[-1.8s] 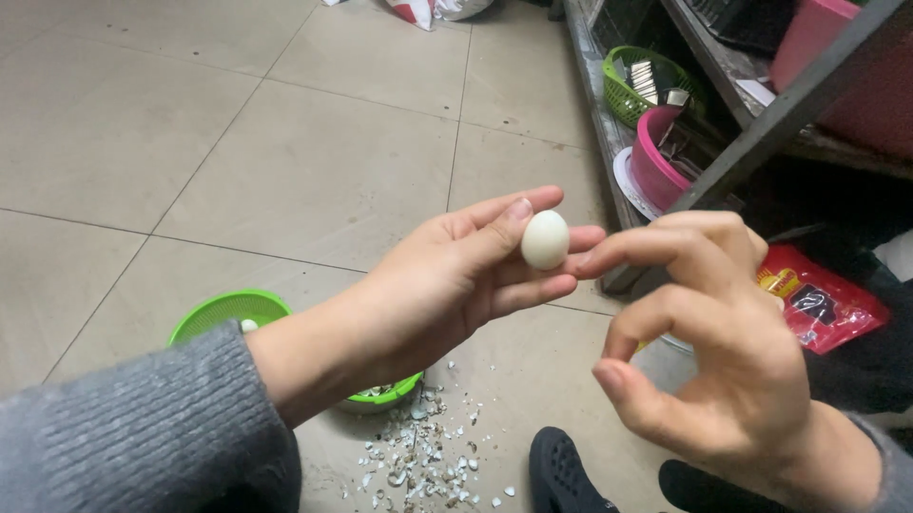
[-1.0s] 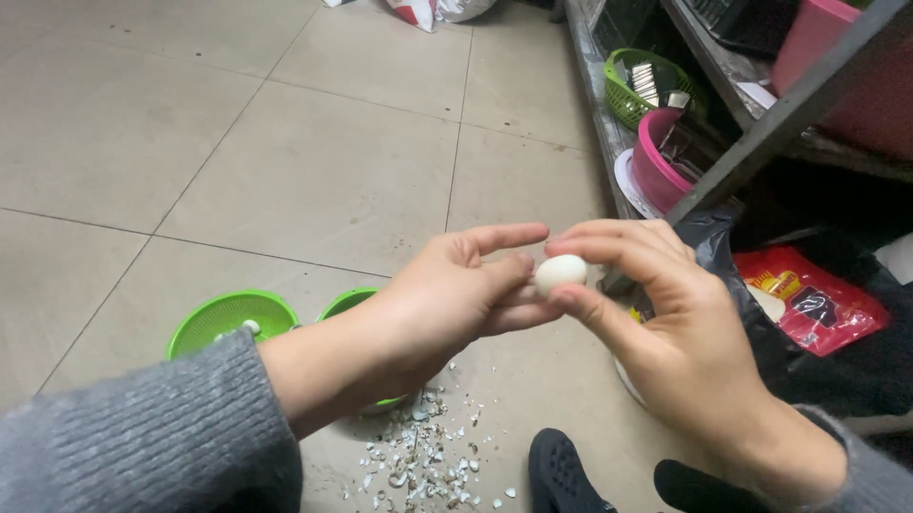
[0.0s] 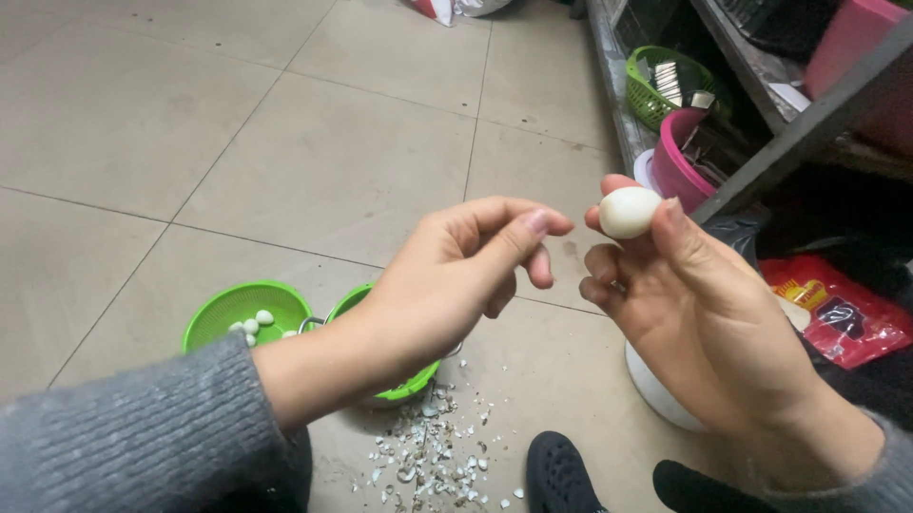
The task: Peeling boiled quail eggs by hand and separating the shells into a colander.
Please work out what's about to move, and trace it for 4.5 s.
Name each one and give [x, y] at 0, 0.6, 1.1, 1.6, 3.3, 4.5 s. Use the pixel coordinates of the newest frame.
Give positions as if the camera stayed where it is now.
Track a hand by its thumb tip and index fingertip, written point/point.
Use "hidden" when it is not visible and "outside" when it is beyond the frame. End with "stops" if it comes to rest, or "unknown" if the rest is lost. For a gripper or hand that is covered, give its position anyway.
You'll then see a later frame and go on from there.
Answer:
left hand: [543, 216]/[571, 230] [266, 217]/[272, 320] [148, 208]/[121, 307] [209, 268]/[240, 271] [307, 368]/[307, 368] [402, 341]/[403, 340]
right hand: [668, 208]/[610, 191] [337, 303]/[330, 303] [237, 295]/[234, 292] [280, 224]/[281, 258] [534, 450]/[516, 446] [469, 349]/[456, 349]

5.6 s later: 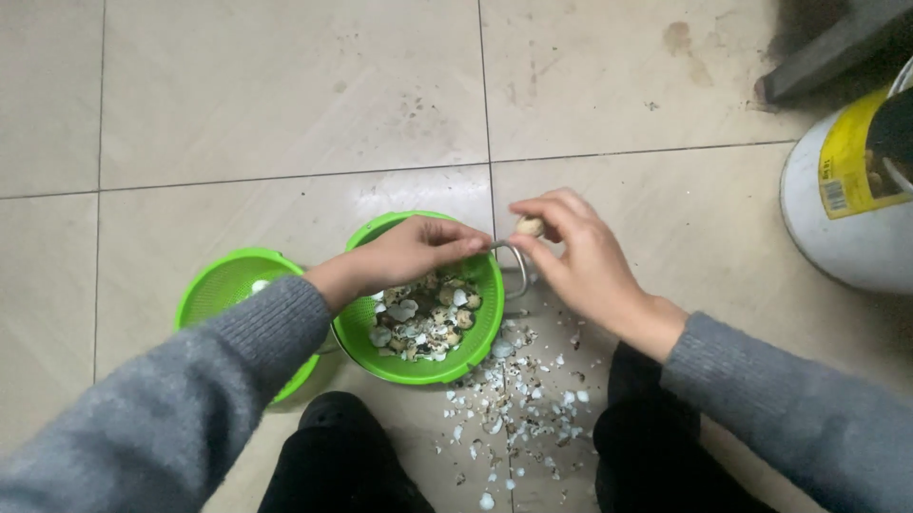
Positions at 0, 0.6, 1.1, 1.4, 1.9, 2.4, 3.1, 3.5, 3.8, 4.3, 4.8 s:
quail egg with speckled shell: [529, 227] [593, 281] [592, 282] [587, 281] [577, 282] [533, 307] [546, 310] [547, 334] [556, 326] [648, 304] [654, 288]
broken egg piece with yellow yolk: hidden hidden hidden [450, 299] [447, 278] [468, 307] [468, 323] [472, 339] [468, 341] [227, 299] [269, 315]
left hand: [482, 247]/[495, 246] [435, 288]/[455, 275] [449, 291]/[443, 298] [447, 308]/[451, 303] [449, 297]/[454, 269] [446, 310]/[486, 299] [459, 332]/[490, 310] [461, 337]/[495, 331] [457, 335]/[494, 323] [221, 302]/[241, 292] [229, 337]/[242, 338]
right hand: [512, 240]/[510, 209] [572, 293]/[582, 277] [574, 288]/[580, 276] [569, 287]/[573, 275] [558, 258]/[557, 268] [470, 329]/[468, 291] [497, 308]/[492, 299] [493, 333]/[464, 313] [503, 320]/[484, 314] [597, 296]/[590, 292] [614, 277]/[599, 271]

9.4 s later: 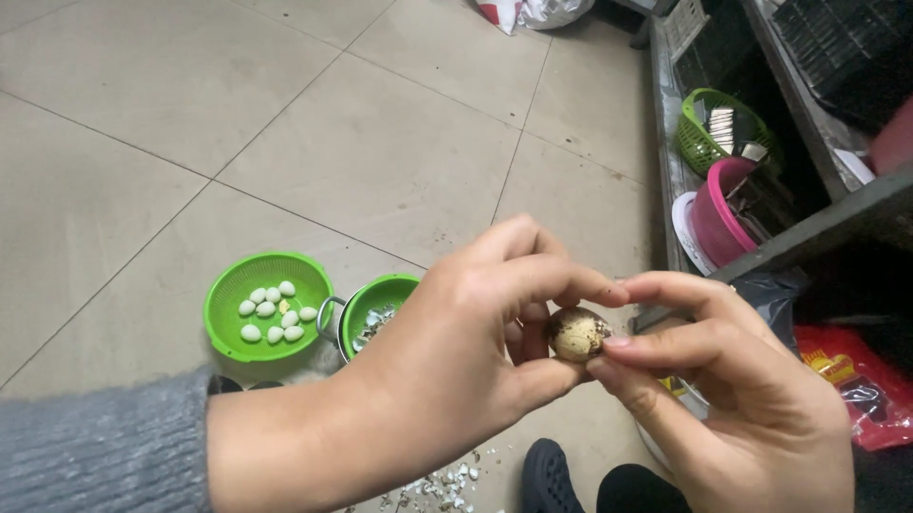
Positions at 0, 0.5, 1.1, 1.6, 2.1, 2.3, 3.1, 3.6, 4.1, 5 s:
quail egg with speckled shell: [579, 335] [590, 338] [598, 320] [594, 301] [577, 293] [584, 314] [595, 319] [568, 282] [587, 286] [597, 318]
left hand: [585, 360]/[624, 306] [605, 364]/[622, 321] [639, 369]/[614, 305] [619, 335]/[615, 281] [609, 325]/[591, 273] [612, 349]/[590, 302] [620, 352]/[614, 297] [583, 297]/[579, 269] [595, 306]/[598, 272] [618, 364]/[584, 308]
right hand: [601, 368]/[611, 359] [623, 356]/[630, 362] [653, 341]/[649, 360] [742, 311]/[755, 322] [688, 329]/[647, 292] [630, 362]/[622, 317] [646, 332]/[643, 345] [719, 429]/[693, 467] [726, 368]/[711, 334] [642, 314]/[608, 333]

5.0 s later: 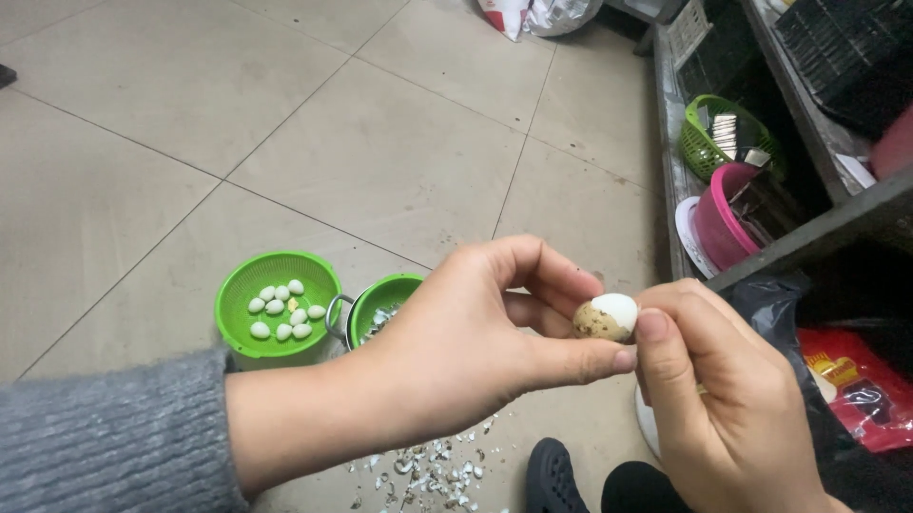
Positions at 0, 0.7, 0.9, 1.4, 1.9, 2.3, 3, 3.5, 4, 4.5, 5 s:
quail egg with speckled shell: [606, 319] [615, 304] [595, 278] [593, 279] [611, 303] [609, 314] [616, 323] [619, 285] [610, 280] [615, 309] [623, 307]
left hand: [628, 363]/[593, 309] [615, 304]/[615, 284] [586, 266]/[598, 273] [609, 322]/[592, 255] [626, 349]/[590, 289] [639, 360]/[585, 301] [639, 374]/[595, 313] [612, 299]/[640, 269] [623, 325]/[631, 254] [629, 362]/[611, 292] [631, 358]/[631, 289]
right hand: [650, 315]/[616, 334] [679, 319]/[649, 355] [704, 315]/[668, 364] [631, 365]/[598, 363] [653, 310]/[623, 291] [652, 310]/[610, 302] [650, 310]/[623, 322] [721, 284]/[675, 305] [645, 337]/[668, 312] [656, 310]/[640, 327] [669, 303]/[649, 314]

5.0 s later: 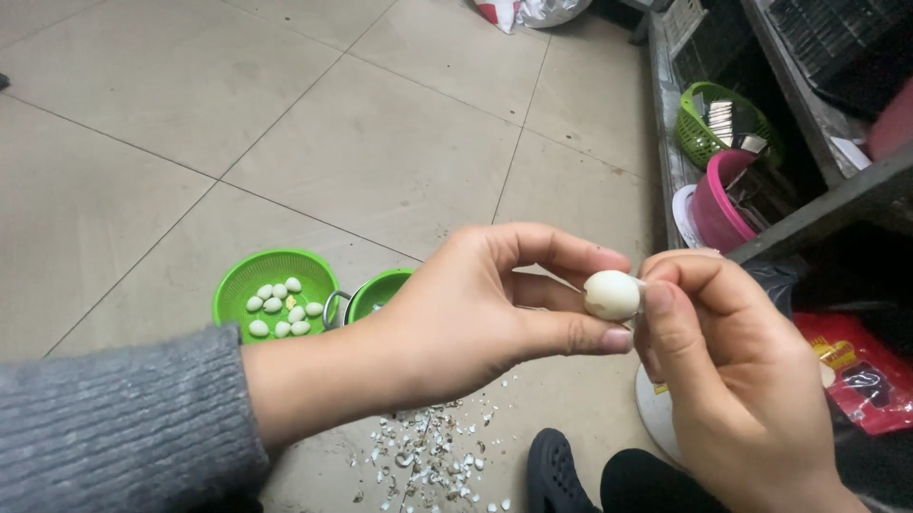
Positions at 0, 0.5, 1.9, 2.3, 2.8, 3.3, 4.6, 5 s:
quail egg with speckled shell: [612, 295] [623, 282] [597, 237] [614, 269] [608, 286] [609, 301] [606, 277] [607, 295]
left hand: [619, 345]/[620, 277] [621, 316]/[651, 256] [588, 266]/[610, 218] [604, 304]/[599, 248] [605, 313]/[615, 243] [616, 318]/[622, 279] [589, 266]/[615, 238] [603, 294]/[621, 260]
right hand: [659, 290]/[640, 302] [703, 280]/[681, 285] [793, 299]/[787, 303] [708, 265]/[689, 245] [644, 289]/[640, 255] [641, 286]/[630, 281] [620, 307]/[662, 255] [634, 287]/[641, 292]

